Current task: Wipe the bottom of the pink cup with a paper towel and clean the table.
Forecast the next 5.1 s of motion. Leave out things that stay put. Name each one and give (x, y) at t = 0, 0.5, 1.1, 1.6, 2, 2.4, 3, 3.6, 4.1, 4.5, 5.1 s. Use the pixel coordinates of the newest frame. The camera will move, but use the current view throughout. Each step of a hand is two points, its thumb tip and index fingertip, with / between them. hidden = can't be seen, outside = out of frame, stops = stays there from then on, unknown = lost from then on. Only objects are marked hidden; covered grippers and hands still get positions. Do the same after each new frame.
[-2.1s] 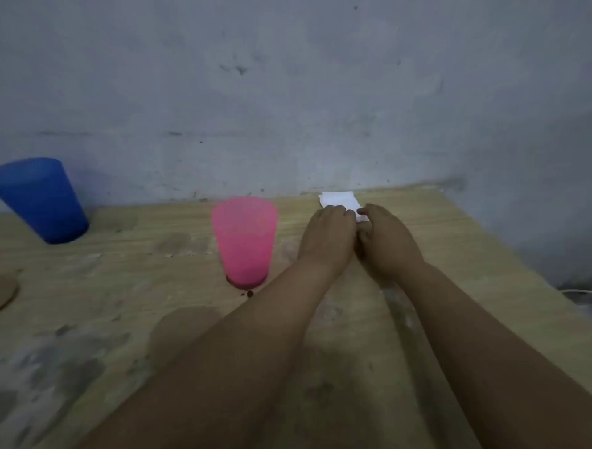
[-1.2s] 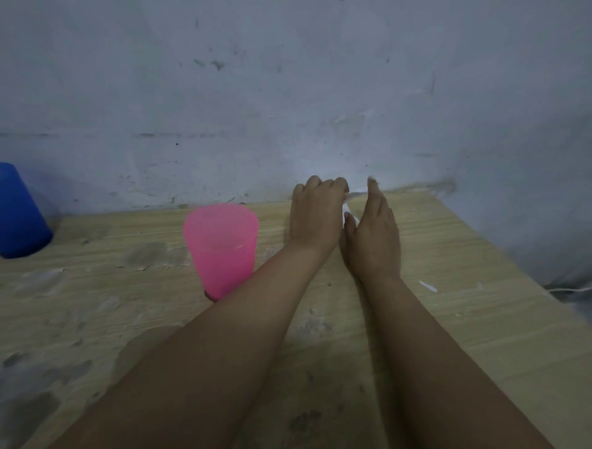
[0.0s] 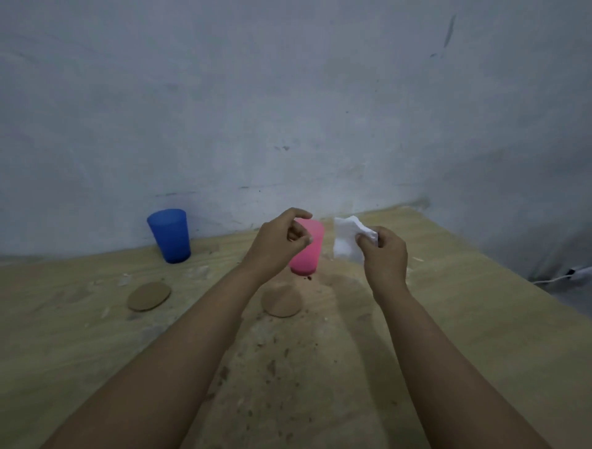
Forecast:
pink plastic cup: (308, 248) (308, 248) (301, 235) (306, 215) (304, 212) (309, 216) (311, 218) (306, 212) (295, 209) (268, 224) (261, 229)
white paper towel: (351, 237) (339, 246) (328, 249) (314, 249) (316, 247) (318, 248) (318, 253) (318, 247) (318, 242) (315, 244) (306, 246)
left hand: (310, 238)/(312, 218) (303, 253)/(286, 224) (311, 246)/(295, 224) (315, 225)/(297, 203) (315, 224)/(295, 200) (318, 227)/(300, 203) (320, 227)/(303, 204) (317, 225)/(298, 201) (303, 218)/(286, 196) (276, 232)/(259, 211) (266, 241)/(254, 235)
right hand: (361, 238)/(361, 247) (353, 250)/(346, 240) (333, 254)/(327, 237) (316, 246)/(309, 232) (319, 247)/(312, 239) (322, 247)/(314, 237) (326, 242)/(316, 234) (327, 241)/(316, 234) (327, 246)/(323, 242) (321, 251)/(316, 243) (312, 250)/(308, 240)

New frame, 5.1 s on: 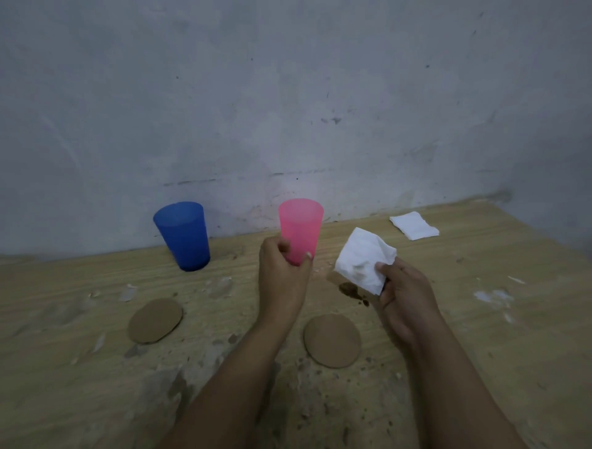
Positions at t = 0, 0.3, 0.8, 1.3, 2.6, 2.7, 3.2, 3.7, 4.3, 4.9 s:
white paper towel: (364, 260) (358, 266) (349, 270) (346, 271) (341, 281) (341, 282) (350, 287) (358, 278) (354, 292) (351, 290)
left hand: (309, 251)/(292, 242) (338, 256)/(340, 249) (331, 267)/(336, 260) (335, 268)/(335, 256) (314, 293)/(325, 275) stops
right hand: (374, 266)/(366, 251) (370, 267)/(357, 254) (364, 272)/(360, 258) (364, 273)/(354, 264) (349, 283)/(343, 281) (353, 286)/(344, 285) (361, 299)/(357, 294) (375, 292)/(365, 283) (378, 296)/(360, 294) (375, 307)/(359, 296)

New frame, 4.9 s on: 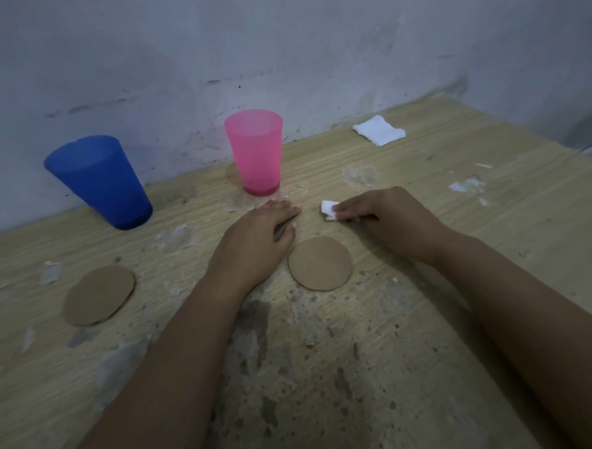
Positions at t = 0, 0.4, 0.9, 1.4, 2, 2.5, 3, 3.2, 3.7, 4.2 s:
white paper towel: (329, 209) (333, 219) (339, 204) (347, 212) (333, 206) (318, 209) (305, 199) (306, 199) (321, 225) (323, 218)
right hand: (358, 221)/(338, 213) (370, 251)/(342, 235) (362, 225)/(343, 213) (376, 231)/(351, 216) (363, 223)/(337, 206) (344, 217)/(324, 214) (332, 212)/(312, 202) (330, 206)/(312, 200) (342, 245)/(333, 244) (346, 232)/(328, 223)

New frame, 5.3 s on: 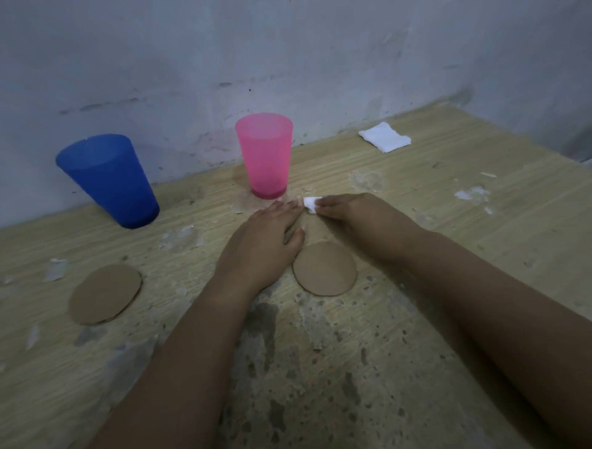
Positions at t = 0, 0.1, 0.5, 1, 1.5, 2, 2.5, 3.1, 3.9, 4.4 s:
white paper towel: (311, 204) (330, 190) (332, 216) (314, 190) (310, 199) (314, 209) (327, 193) (355, 213) (338, 202) (360, 219)
left hand: (303, 222)/(304, 192) (304, 223)/(304, 194) (299, 221)/(304, 201) (298, 195)/(304, 189) (296, 202)/(294, 194) (295, 201)/(302, 195) (306, 210)/(305, 190) (306, 219)/(316, 203) stops
right hand: (334, 219)/(313, 205) (350, 208)/(325, 189) (342, 225)/(329, 216) (329, 197)/(315, 183) (321, 197)/(310, 184) (326, 204)/(312, 200) (331, 197)/(326, 183) (352, 242)/(350, 208) (343, 215)/(333, 192) (379, 233)/(355, 212)

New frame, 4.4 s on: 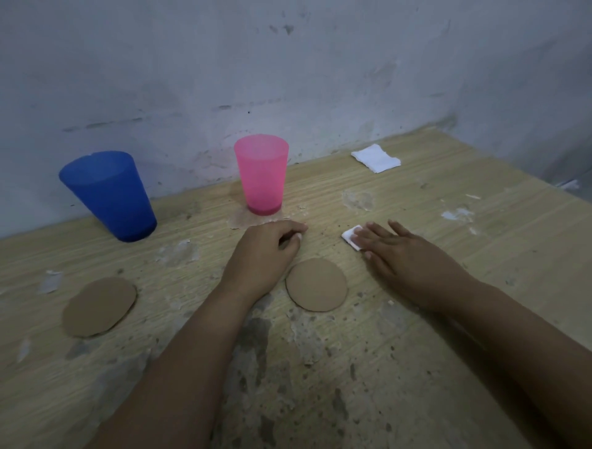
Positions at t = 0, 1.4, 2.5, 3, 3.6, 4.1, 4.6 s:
white paper towel: (352, 237) (319, 213) (327, 204) (323, 242) (328, 215) (344, 241) (314, 220)
right hand: (369, 251)/(346, 230) (327, 218)/(322, 212) (331, 204)/(330, 208) (332, 249)/(321, 248) (341, 225)/(332, 224) (351, 236)/(337, 233) (320, 221)/(315, 214)

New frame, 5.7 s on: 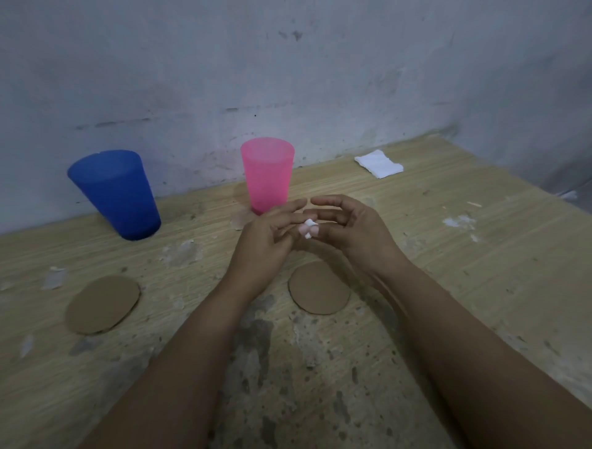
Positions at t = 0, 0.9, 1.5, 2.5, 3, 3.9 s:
white paper towel: (309, 228) (352, 245) hidden hidden (421, 264) outside
left hand: (307, 224)/(315, 210) (301, 232)/(309, 210) (297, 232)/(308, 215) (296, 232)/(309, 217) (376, 279)/(387, 248) outside
right hand: (309, 232)/(311, 206) (367, 241)/(349, 242) (369, 216)/(350, 217) (361, 245)/(349, 243) (421, 268)/(427, 262) outside

